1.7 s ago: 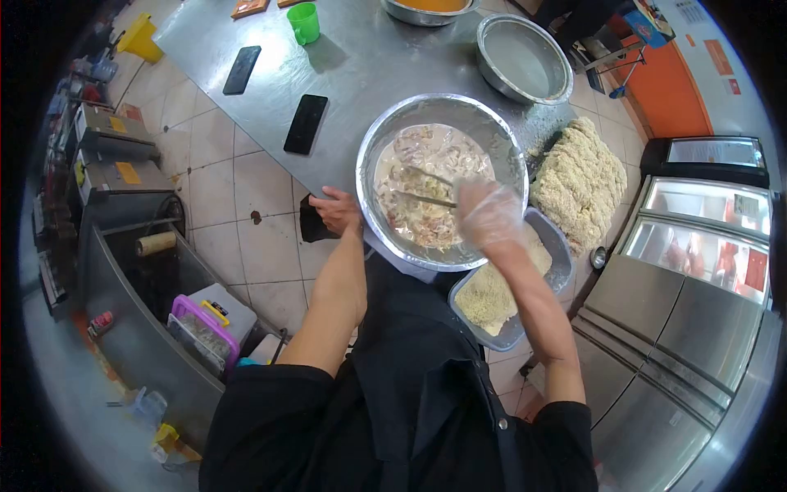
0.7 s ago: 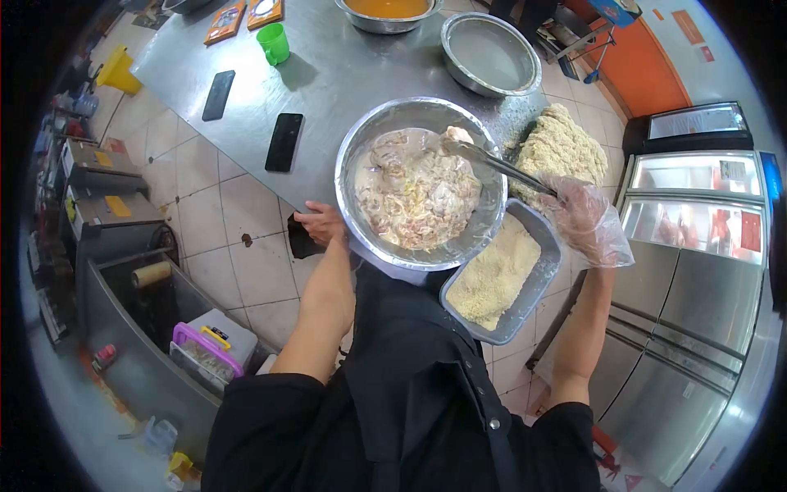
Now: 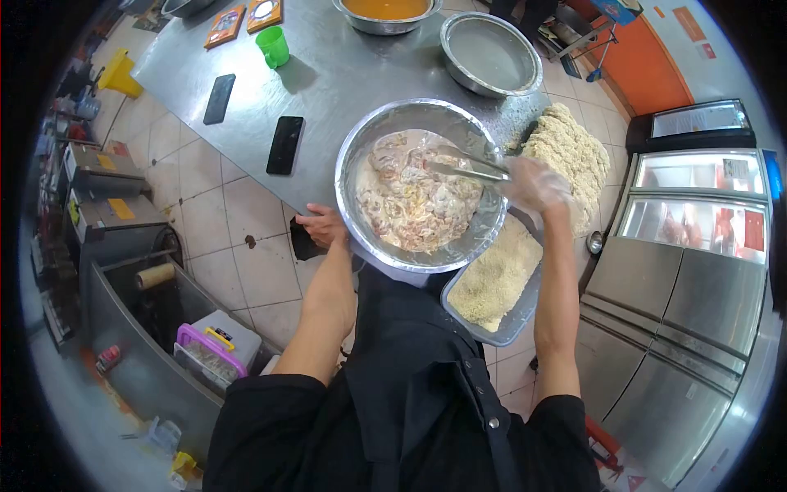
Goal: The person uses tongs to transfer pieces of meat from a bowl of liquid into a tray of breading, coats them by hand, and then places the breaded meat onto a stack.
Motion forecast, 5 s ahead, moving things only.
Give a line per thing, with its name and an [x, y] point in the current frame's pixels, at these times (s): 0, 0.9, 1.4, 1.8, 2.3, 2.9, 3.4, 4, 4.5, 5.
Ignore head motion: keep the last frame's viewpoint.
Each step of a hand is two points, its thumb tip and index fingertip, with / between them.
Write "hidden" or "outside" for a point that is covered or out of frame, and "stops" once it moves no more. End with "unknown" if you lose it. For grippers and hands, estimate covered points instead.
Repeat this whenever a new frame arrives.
metal tongs with red handle: [480, 167] [554, 227] [513, 306] [481, 239] [470, 241] stops
piece of battered meat: hidden [502, 176] [524, 255] [524, 255] [524, 255] hidden hidden hidden [515, 264] [526, 271]
right hand: [503, 181]/[501, 168] [577, 269]/[576, 259] [535, 342]/[548, 323] [495, 273]/[515, 253] [517, 271]/[521, 274] [498, 283]/[496, 285] [521, 256]/[521, 257] [492, 245]/[503, 242] [500, 269]/[504, 265] [519, 260]/[526, 263]

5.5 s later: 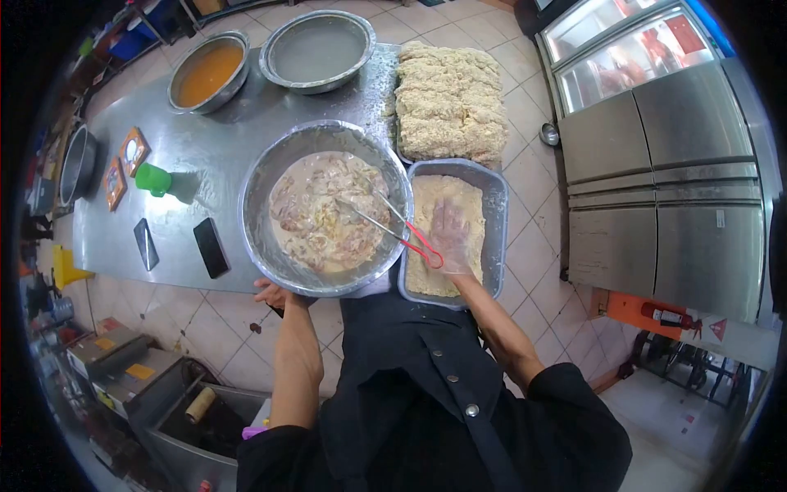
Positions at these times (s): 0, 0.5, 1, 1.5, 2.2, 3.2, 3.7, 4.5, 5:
metal tongs with red handle: [393, 226] [393, 226] [393, 226] [393, 226] [393, 226] [393, 226] [393, 226] [389, 203] [358, 202]
piece of battered meat: [467, 213] [463, 210] [459, 207] [460, 211] [466, 206] [473, 89] hidden hidden hidden
right hand: [426, 221]/[446, 197] [446, 211]/[466, 201] [450, 210]/[452, 196] [454, 211]/[450, 206] [476, 213]/[474, 200] [478, 74]/[490, 74] [462, 77]/[473, 61] [389, 202]/[390, 193] [363, 194]/[366, 192]

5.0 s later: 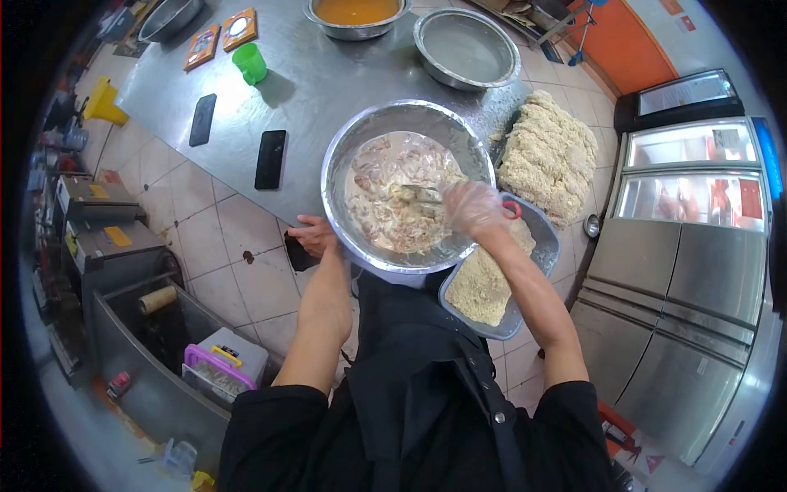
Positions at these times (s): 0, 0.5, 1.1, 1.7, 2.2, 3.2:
metal tongs with red handle: [449, 199] [475, 175] [454, 162] [474, 116] [447, 178] [446, 153]
piece of battered meat: [400, 194] [414, 188] [407, 180] [415, 126] hidden hidden
right hand: [459, 195]/[460, 195] [489, 178]/[482, 168] [470, 162]/[473, 154] [507, 117]/[497, 109] [454, 174]/[458, 179] [468, 159]/[475, 157]

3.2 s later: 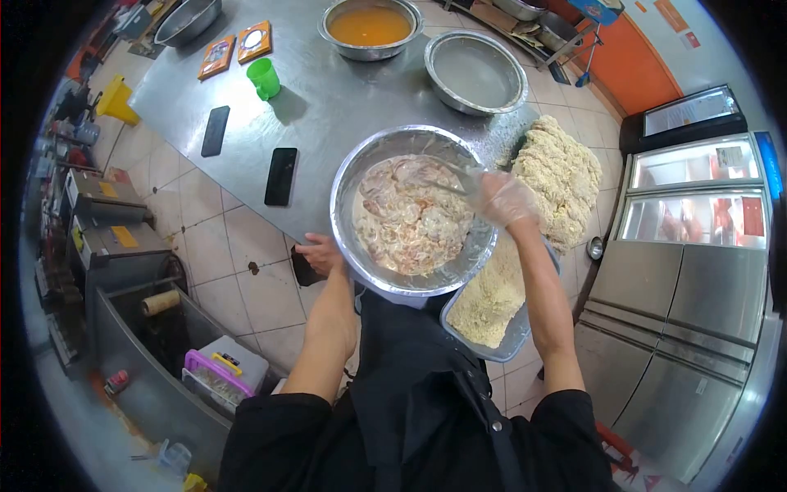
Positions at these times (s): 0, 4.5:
metal tongs with red handle: [453, 180] [432, 251]
right hand: [474, 187]/[481, 185] [525, 272]/[532, 269]

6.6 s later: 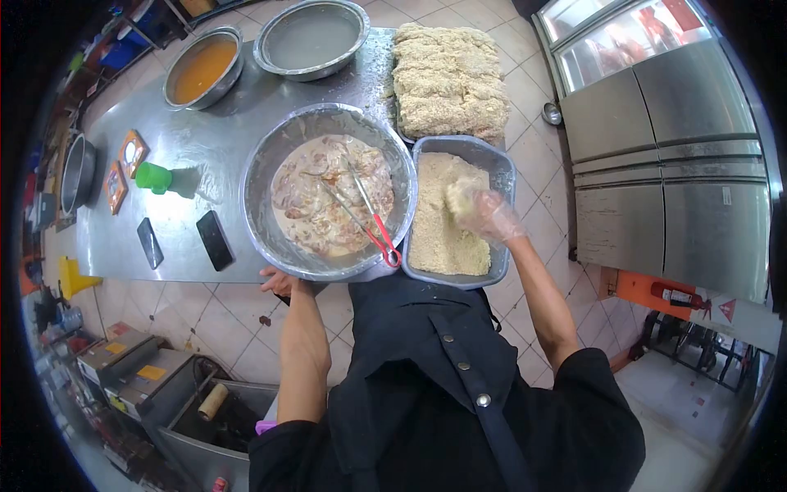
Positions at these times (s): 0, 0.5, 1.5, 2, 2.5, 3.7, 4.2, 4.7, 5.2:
piece of battered meat: [462, 198] hidden hidden [461, 197] [467, 189] [411, 35] [414, 35] hidden hidden
right hand: [467, 202]/[474, 185] [423, 164]/[429, 166] [460, 206]/[467, 176] [461, 210]/[456, 181] [466, 190]/[468, 188] [412, 31]/[424, 29] [430, 25]/[448, 25] [402, 42]/[403, 28] [418, 106]/[436, 115]

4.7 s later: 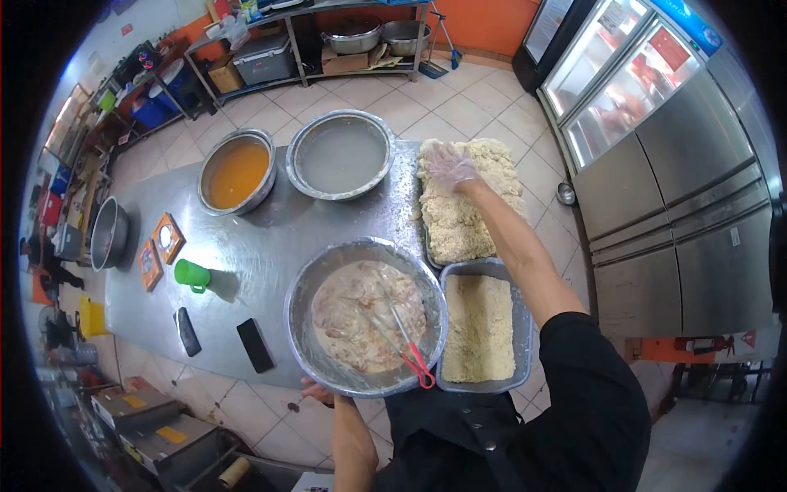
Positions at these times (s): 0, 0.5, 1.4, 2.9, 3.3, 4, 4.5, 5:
metal tongs with red handle: [401, 337] [401, 337] [386, 295] [535, 290] [512, 349] [421, 342] stops
piece of battered meat: hidden hidden hidden [475, 286] [471, 308] stops
left hand: [301, 372]/[305, 382] [301, 373]/[305, 383] [300, 375]/[301, 386] [301, 373]/[309, 382] [302, 374]/[311, 382] [306, 371]/[307, 377] [326, 367]/[322, 364] [338, 405]/[336, 393]
right hand: [427, 166]/[426, 148] [448, 247]/[463, 253] [401, 289]/[408, 290] [583, 303]/[573, 278] [552, 367]/[545, 337] [487, 329]/[495, 320] [520, 325]/[496, 324] [480, 335]/[473, 339]

